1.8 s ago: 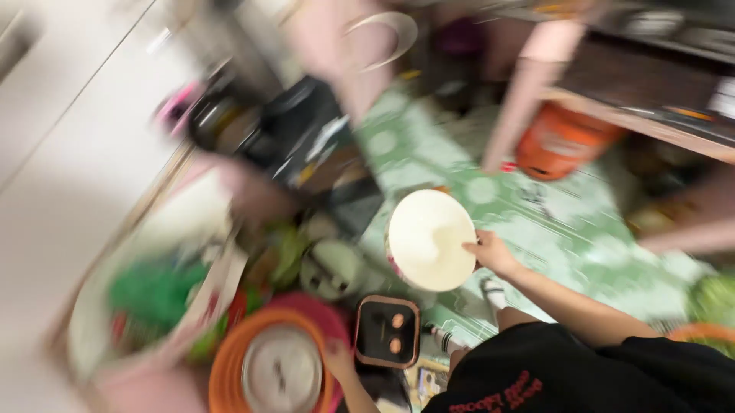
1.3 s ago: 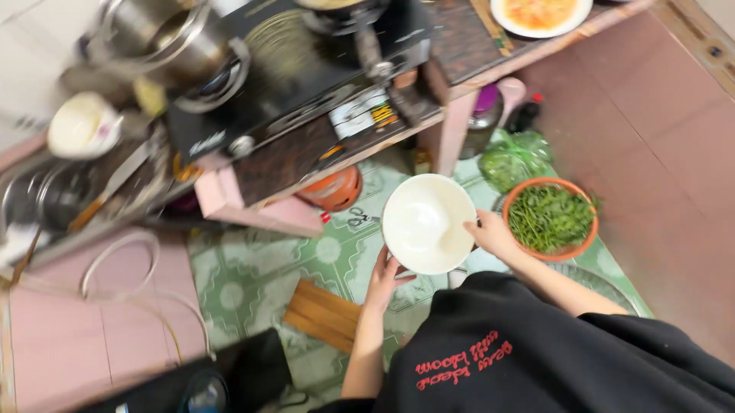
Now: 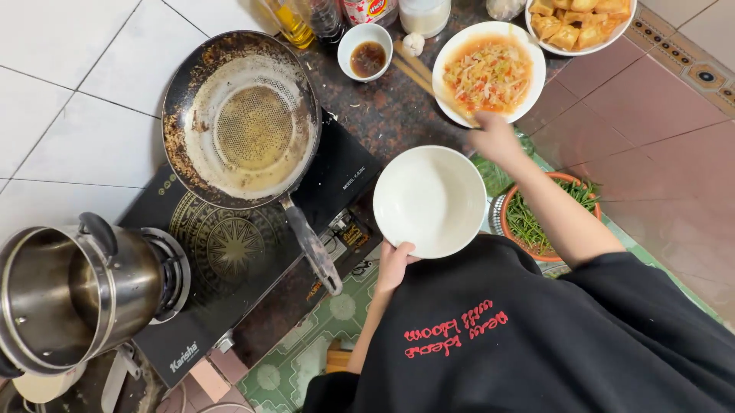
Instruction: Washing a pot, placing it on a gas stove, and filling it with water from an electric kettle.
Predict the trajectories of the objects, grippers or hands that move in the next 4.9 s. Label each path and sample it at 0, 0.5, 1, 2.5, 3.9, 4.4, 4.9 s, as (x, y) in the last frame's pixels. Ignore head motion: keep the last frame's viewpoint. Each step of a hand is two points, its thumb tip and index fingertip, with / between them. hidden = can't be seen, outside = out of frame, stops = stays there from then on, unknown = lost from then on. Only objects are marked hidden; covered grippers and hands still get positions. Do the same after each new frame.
large empty white bowl: (430, 201) (419, 134) (408, 124) stops
pair of wooden chopsticks: (434, 85) (511, 108) (414, 132) (402, 146) (385, 174) (379, 175) (370, 190)
clear plastic jar: (504, 7) (504, 7) (504, 7) (504, 7) outside outside hidden
left hand: (411, 244)/(408, 223) (417, 175)/(408, 164) (461, 131)/(460, 122) (435, 142)/(443, 143) (415, 167)/(423, 167) (408, 167)/(417, 165) (401, 181)/(410, 179)
right hand: (472, 135)/(474, 128) (526, 162)/(535, 156) (471, 154)/(488, 147) (629, 33)/(633, 27) outside outside unknown

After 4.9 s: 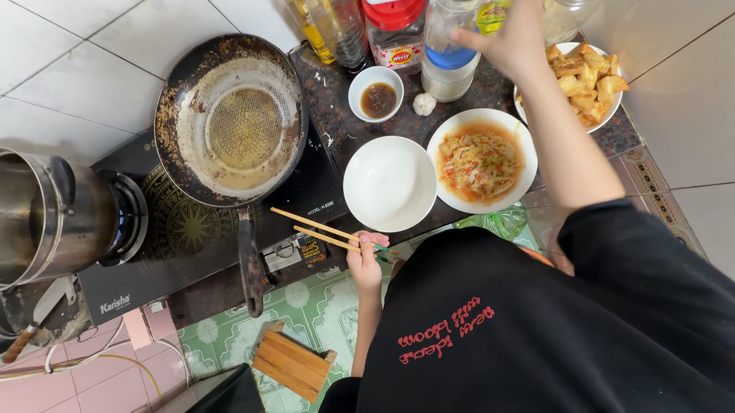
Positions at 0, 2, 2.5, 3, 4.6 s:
pair of wooden chopsticks: (330, 233) (330, 228) (317, 234) (325, 225) (335, 212)
left hand: (362, 236)/(372, 236) (360, 229)/(370, 228) (350, 233)/(360, 232) (356, 226)/(368, 229) (363, 216)/(375, 218)

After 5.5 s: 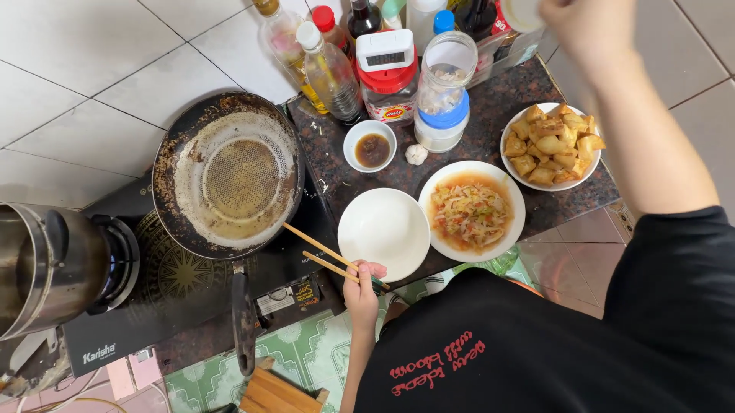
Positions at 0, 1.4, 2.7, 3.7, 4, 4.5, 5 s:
pair of wooden chopsticks: (333, 258) (325, 272) (344, 269) (344, 270) (348, 272) (465, 194) (490, 192)
white plate of stir-fried vegetables: (471, 211) (471, 211) (471, 211) (479, 204) (495, 200) (499, 198) (510, 192)
small white jar lid: (523, 13) (449, 66) hidden hidden hidden hidden hidden
left hand: (362, 265)/(372, 265) (355, 279)/(366, 280) (374, 282)/(383, 284) (376, 283)/(385, 285) (378, 283)/(386, 284) (468, 231)/(466, 234) (484, 229)/(478, 230)

